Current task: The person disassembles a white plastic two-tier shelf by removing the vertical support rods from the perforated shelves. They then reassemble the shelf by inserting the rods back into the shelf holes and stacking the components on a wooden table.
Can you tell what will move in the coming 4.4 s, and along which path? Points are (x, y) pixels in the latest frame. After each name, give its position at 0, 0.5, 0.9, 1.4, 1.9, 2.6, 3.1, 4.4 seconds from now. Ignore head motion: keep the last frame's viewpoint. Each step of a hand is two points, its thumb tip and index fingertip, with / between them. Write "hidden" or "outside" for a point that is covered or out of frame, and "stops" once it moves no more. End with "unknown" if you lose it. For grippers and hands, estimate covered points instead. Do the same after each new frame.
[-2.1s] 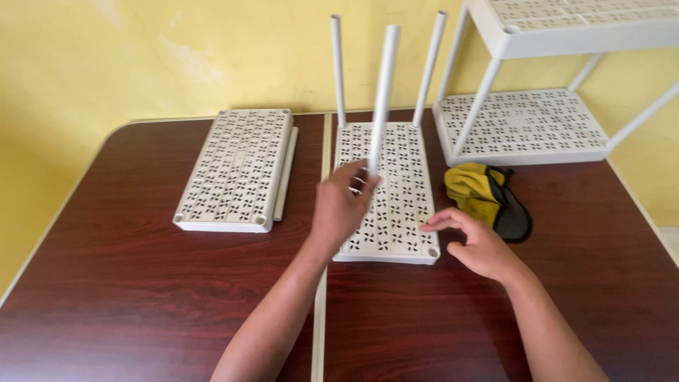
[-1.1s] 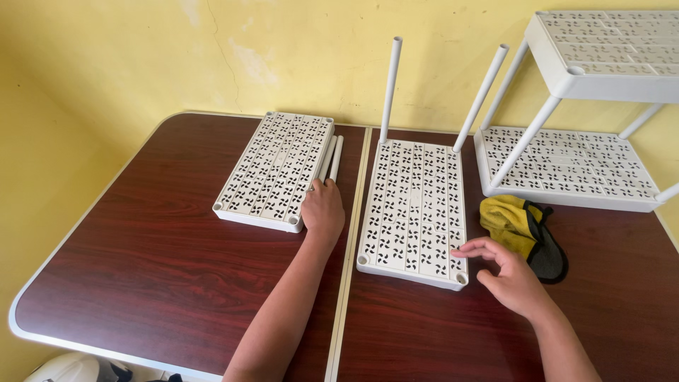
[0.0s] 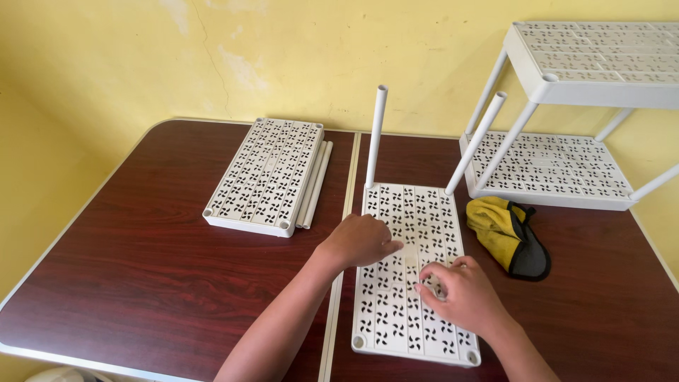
white plastic rod: (376, 138) (376, 138) (363, 167) (371, 163) (375, 160) (377, 163) (373, 166) (382, 164)
white perforated shelf panel: (413, 263) (412, 293) (413, 301) (412, 296) (414, 297) stops
left hand: (401, 245)/(374, 255) (354, 209)/(340, 214) (388, 160)/(381, 174) (383, 174)/(378, 198) (400, 171)/(383, 190) (395, 177)/(378, 202) (393, 182)/(376, 206) (404, 191)/(381, 206)
right hand: (419, 289)/(421, 281) (413, 267)/(417, 267) (379, 231)/(385, 219) (386, 229)/(388, 219) (391, 232)/(392, 213) (391, 232)/(394, 218) (389, 234)/(391, 224) (396, 228)/(399, 218)

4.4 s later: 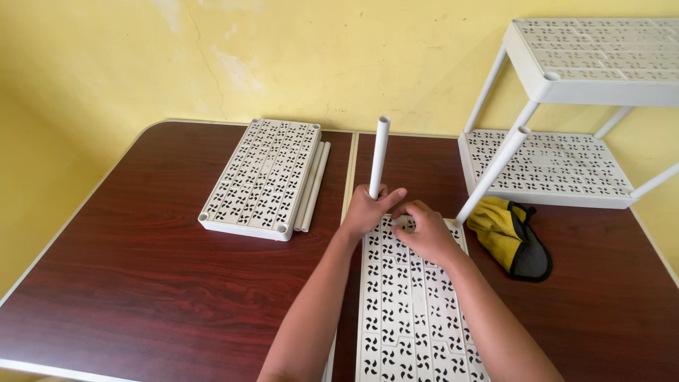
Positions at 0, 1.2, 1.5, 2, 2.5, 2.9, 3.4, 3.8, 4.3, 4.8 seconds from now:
white plastic rod: (378, 168) (379, 161) (388, 159) (383, 155) (382, 160) (347, 153) (351, 175) (344, 178) (344, 179) (352, 181)
left hand: (401, 193)/(378, 209) (405, 200)/(378, 208) (408, 205)/(388, 201) (403, 195)/(379, 205) (400, 189)/(386, 203) (345, 177)/(335, 172) (350, 200)/(337, 190) (341, 201)/(334, 193) (346, 200)/(337, 195) (351, 201)/(341, 195)
right hand: (394, 230)/(396, 220) (398, 228)/(401, 219) (408, 217)/(416, 212) (404, 224)/(410, 218) stops

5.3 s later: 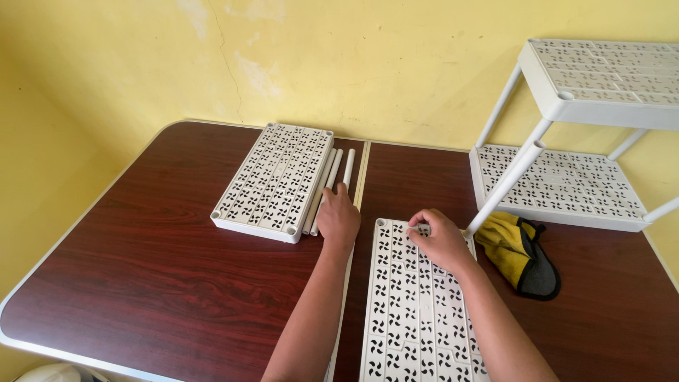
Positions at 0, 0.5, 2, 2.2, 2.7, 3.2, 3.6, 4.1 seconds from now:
white plastic rod: (504, 188) (504, 188) (495, 194) (495, 189) (460, 174) (350, 187) (342, 185) (336, 179)
left hand: (345, 207)/(339, 194) (365, 202)/(357, 193) (459, 276)/(453, 234) (459, 274)/(454, 234) (379, 205)/(375, 189) (278, 195)/(259, 176) (279, 195)/(260, 175) (312, 241)/(301, 185)
right hand: (408, 232)/(414, 228) (418, 214)/(421, 212) (500, 207)/(472, 224) (512, 198)/(482, 224) (449, 201)/(445, 185) (342, 192)/(357, 178) (330, 195)/(345, 180) (313, 248)/(323, 184)

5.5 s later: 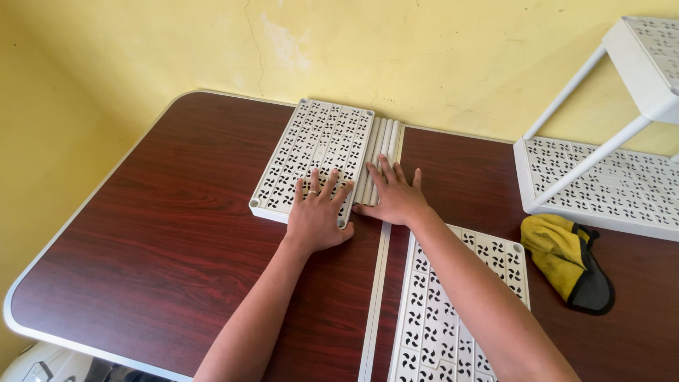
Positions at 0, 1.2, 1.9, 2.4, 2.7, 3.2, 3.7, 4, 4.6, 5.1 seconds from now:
left hand: (348, 226)/(349, 181) (343, 223)/(346, 180) (343, 204)/(330, 170) (323, 194)/(306, 169) (323, 195)/(307, 169) (324, 201)/(312, 174) (325, 201)/(314, 173) (325, 201)/(314, 174) (324, 198)/(314, 173) (323, 194)/(309, 170)
right hand: (355, 212)/(371, 163) (352, 209)/(364, 164) (352, 218)/(363, 160) (356, 190)/(374, 146) (364, 164)/(380, 147) (361, 173)/(379, 151) (361, 176)/(379, 152) (363, 175)/(382, 149) (367, 173)/(390, 149) (373, 177)/(391, 153)

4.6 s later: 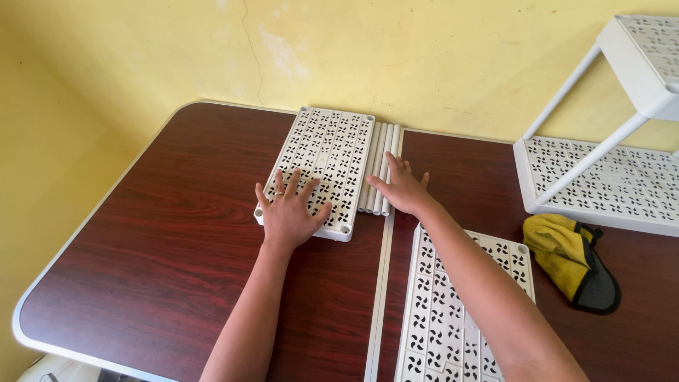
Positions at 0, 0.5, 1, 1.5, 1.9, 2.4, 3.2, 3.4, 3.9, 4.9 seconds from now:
white perforated shelf panel: (468, 316) (468, 316) (468, 316) (453, 315) (354, 147) (312, 154) (325, 162) stops
white two-tier plastic rack: (624, 132) (624, 132) (624, 132) (624, 132) (624, 132) (624, 132) (624, 132) (624, 132) outside (675, 210)
left hand: (326, 205)/(315, 179) (325, 200)/(310, 177) (393, 234)/(373, 231) (409, 372)/(381, 321) (292, 173)/(285, 154) (251, 159)/(257, 162) (265, 180)/(266, 171) (306, 185)/(298, 190) (440, 259)/(441, 251) (444, 281)/(429, 229)
right hand: (368, 178)/(390, 153) (374, 182)/(391, 158) (499, 292)/(508, 256) outside/(508, 340) (388, 218)/(401, 170) (339, 201)/(361, 169) (413, 208)/(430, 170) (620, 150)/(656, 143) (589, 154)/(567, 158) (615, 245)/(600, 267)

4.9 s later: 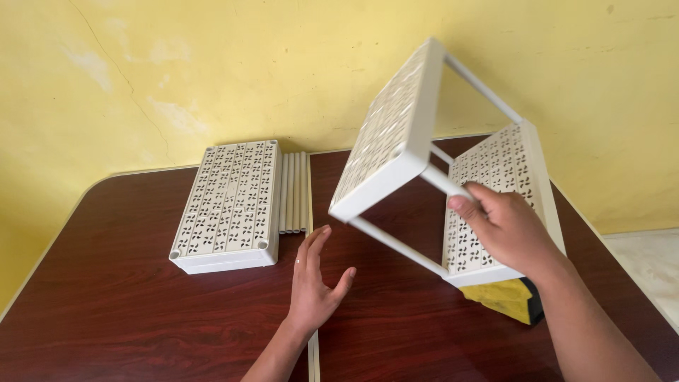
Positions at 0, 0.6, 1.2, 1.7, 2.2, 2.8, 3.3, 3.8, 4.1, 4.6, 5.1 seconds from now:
white two-tier plastic rack: (448, 166) (425, 201) (427, 204) (423, 204) (417, 206) (427, 203) (429, 200) (432, 203) (435, 205) (442, 207) (434, 199)
left hand: (352, 270)/(326, 229) (376, 278)/(340, 229) (362, 266)/(367, 237) (358, 264)/(364, 236) (371, 270)/(332, 217) (370, 282)/(338, 233) (366, 286)/(340, 228) (367, 286)/(341, 229) (368, 288)/(342, 230) (364, 281)/(341, 231) (366, 279)/(337, 231)
right hand: (452, 201)/(457, 220) (393, 269)/(407, 254) (362, 259)/(376, 248) (365, 248)/(388, 267) (388, 280)/(395, 270) (375, 288)/(379, 281) (387, 291)/(380, 284) (380, 292)/(377, 291) (373, 290)/(375, 293) (371, 294)/(376, 281) (376, 290)/(380, 282)

